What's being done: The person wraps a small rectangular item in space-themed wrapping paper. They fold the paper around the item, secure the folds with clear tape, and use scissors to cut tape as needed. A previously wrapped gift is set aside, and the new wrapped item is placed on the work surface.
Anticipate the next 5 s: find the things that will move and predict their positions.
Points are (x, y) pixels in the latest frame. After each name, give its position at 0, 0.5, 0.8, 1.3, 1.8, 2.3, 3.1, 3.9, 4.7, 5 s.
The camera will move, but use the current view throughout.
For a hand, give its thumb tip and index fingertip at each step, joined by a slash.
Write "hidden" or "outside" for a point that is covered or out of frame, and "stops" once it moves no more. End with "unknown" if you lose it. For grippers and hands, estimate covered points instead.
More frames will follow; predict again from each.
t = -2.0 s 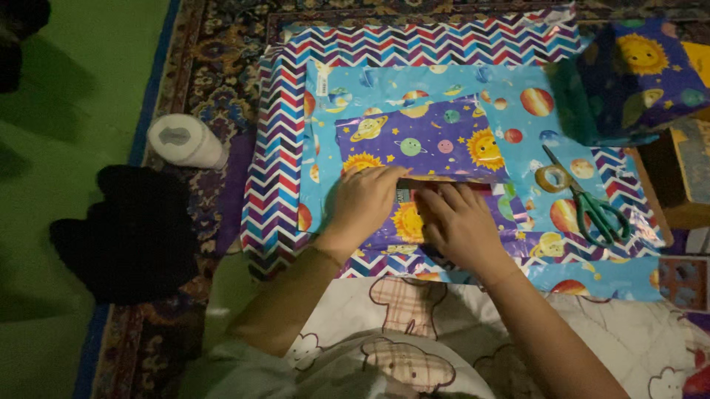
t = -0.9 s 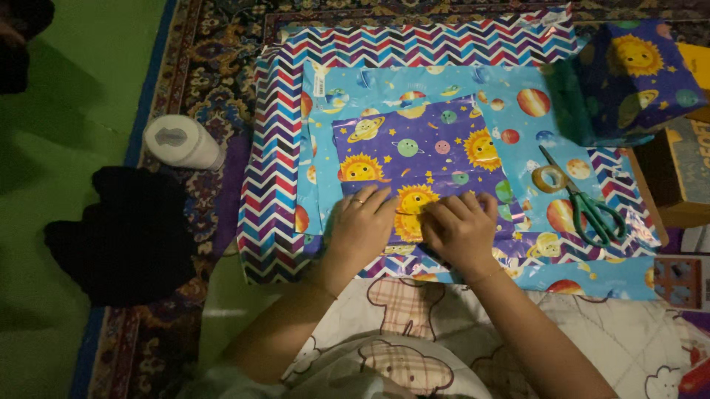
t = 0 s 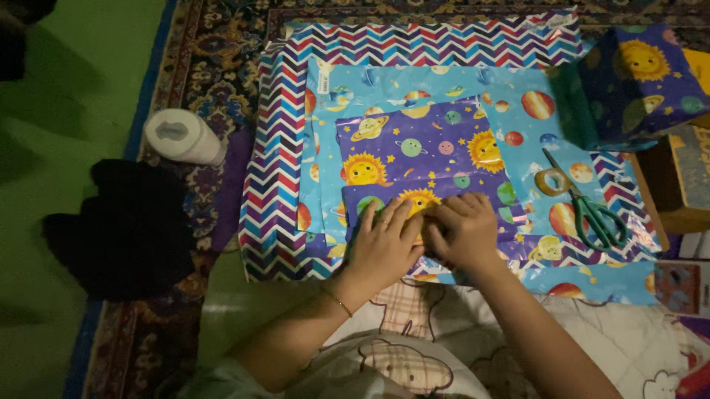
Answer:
small yellowish tape roll: (551, 182) (551, 182) (551, 182) (551, 182) (551, 182) (551, 182) (551, 195) (457, 222) stops
left hand: (422, 249)/(418, 213) (425, 249)/(422, 208) (425, 248)/(423, 209) (425, 249)/(422, 211) (384, 248)/(376, 212) (479, 221)/(480, 180) (454, 202)/(461, 172) (446, 218)/(447, 222) (443, 220)/(443, 234) (443, 225)/(441, 235)
right hand: (431, 222)/(431, 212) (450, 245)/(443, 206) (449, 244)/(446, 209) (449, 244)/(447, 207) (447, 242)/(446, 211) (452, 250)/(445, 217) (538, 190)/(536, 172) (460, 230)/(457, 215) stops

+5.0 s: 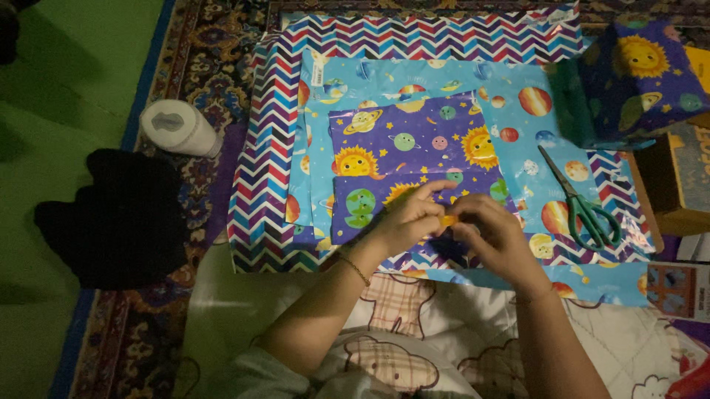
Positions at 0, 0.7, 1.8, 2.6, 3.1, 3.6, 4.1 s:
left hand: (436, 225)/(434, 235) (435, 228)/(435, 242) (439, 230)/(455, 196) (433, 216)/(458, 212) (431, 224)/(436, 236) (430, 220)/(454, 216) (430, 224)/(441, 229)
right hand: (454, 229)/(452, 214) (452, 232)/(450, 218) (450, 239)/(447, 221) (446, 238)/(448, 228) (439, 243)/(443, 229) (435, 241)/(450, 232) (435, 239)/(449, 233)

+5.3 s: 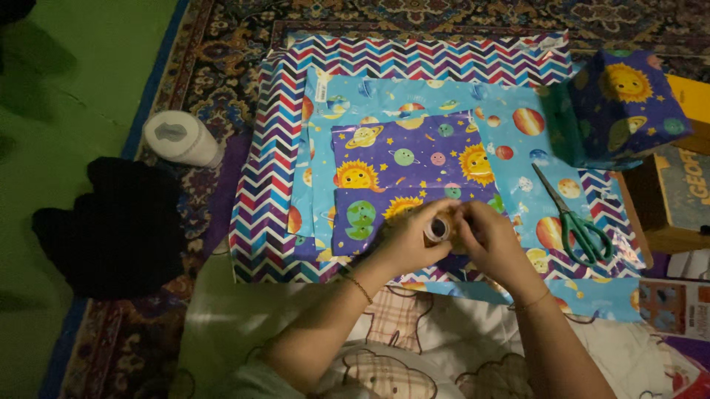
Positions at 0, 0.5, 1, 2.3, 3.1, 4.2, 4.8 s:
green-handled scissors: (567, 216) (567, 216) (567, 216) (566, 217) (549, 241) (509, 244) (565, 212)
left hand: (450, 244)/(457, 202) (446, 227)/(433, 220) (437, 226)/(444, 214) (451, 234)/(453, 199) (450, 235)/(455, 196) (451, 251)/(465, 205) (453, 249)/(456, 187)
right hand: (459, 224)/(460, 219) (466, 216)/(466, 216) (456, 220)/(458, 220) (574, 237)/(585, 218) (544, 268)/(547, 227) (528, 270)/(505, 229) (573, 234)/(583, 209)

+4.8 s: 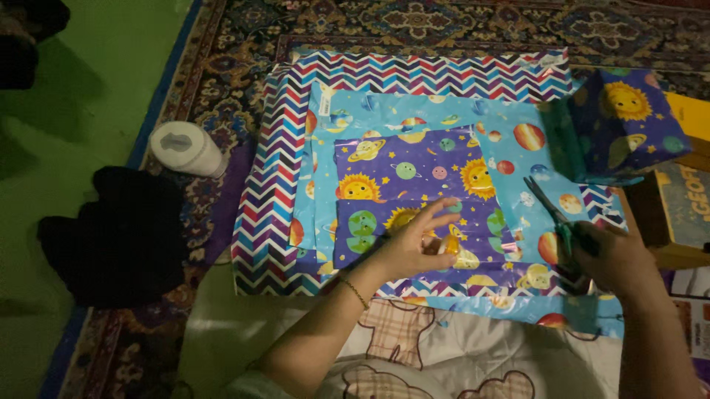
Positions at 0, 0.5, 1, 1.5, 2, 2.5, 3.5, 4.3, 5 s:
small yellowish tape roll: (450, 246) (452, 250) (532, 222) stops
left hand: (451, 263)/(454, 201) (449, 263)/(453, 200) (450, 250)/(448, 206) (452, 256)/(455, 212) (451, 256)/(456, 214) (450, 252)/(452, 206) (435, 260)/(432, 233) (436, 261)/(432, 239) (436, 262)/(430, 240)
right hand: (571, 248)/(581, 223) (466, 272)/(443, 244) (533, 221)/(533, 202) (464, 217)/(463, 205) (467, 220)/(467, 204) (494, 216)/(502, 201) (456, 267)/(466, 216) (460, 234)/(460, 234) (454, 237)/(454, 233)

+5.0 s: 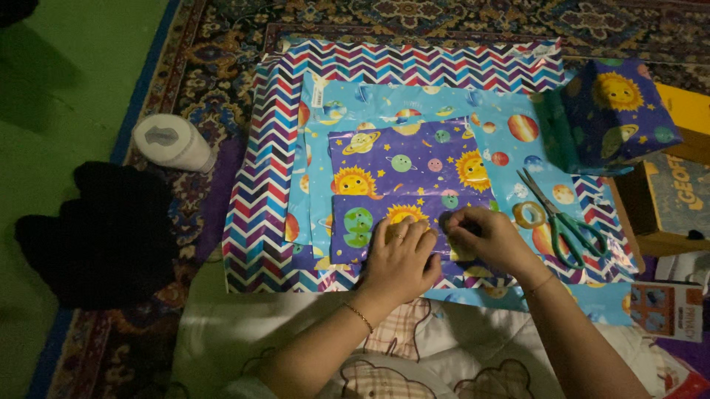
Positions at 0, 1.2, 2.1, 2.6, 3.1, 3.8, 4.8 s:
small yellowish tape roll: (529, 215) (529, 215) (530, 212) (501, 246) (472, 276) (465, 294) (467, 303)
left hand: (436, 256)/(431, 234) (439, 262)/(444, 240) (438, 262)/(442, 236) (469, 264)/(476, 238) (448, 276)/(456, 286) (446, 294)/(435, 305) (443, 305)/(456, 322)
right hand: (453, 231)/(453, 226) (446, 227)/(452, 208) (539, 234)/(539, 217) (509, 254)/(504, 240) (479, 287)/(476, 265) (468, 302)/(464, 282) (475, 307)/(470, 291)

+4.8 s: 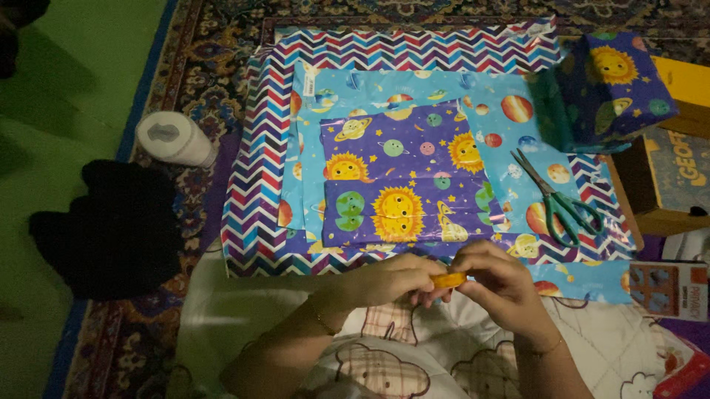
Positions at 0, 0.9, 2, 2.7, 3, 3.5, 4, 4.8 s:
small yellowish tape roll: (448, 280) (442, 287) (430, 277) (430, 277) (432, 279) (432, 278) (437, 281) (436, 271)
left hand: (430, 285)/(444, 302) (427, 298)/(434, 305) (423, 281)/(426, 292) (419, 285)/(410, 297) (417, 288)/(423, 299) (423, 282)/(421, 297) (422, 289)/(418, 302) (435, 285)/(440, 279)
right hand: (460, 287)/(455, 270) (456, 290)/(449, 276) (443, 286)/(433, 266) (436, 286)/(431, 267) (445, 283)/(438, 266) (439, 287)/(436, 268) (444, 288)/(440, 271) (447, 284)/(448, 264)

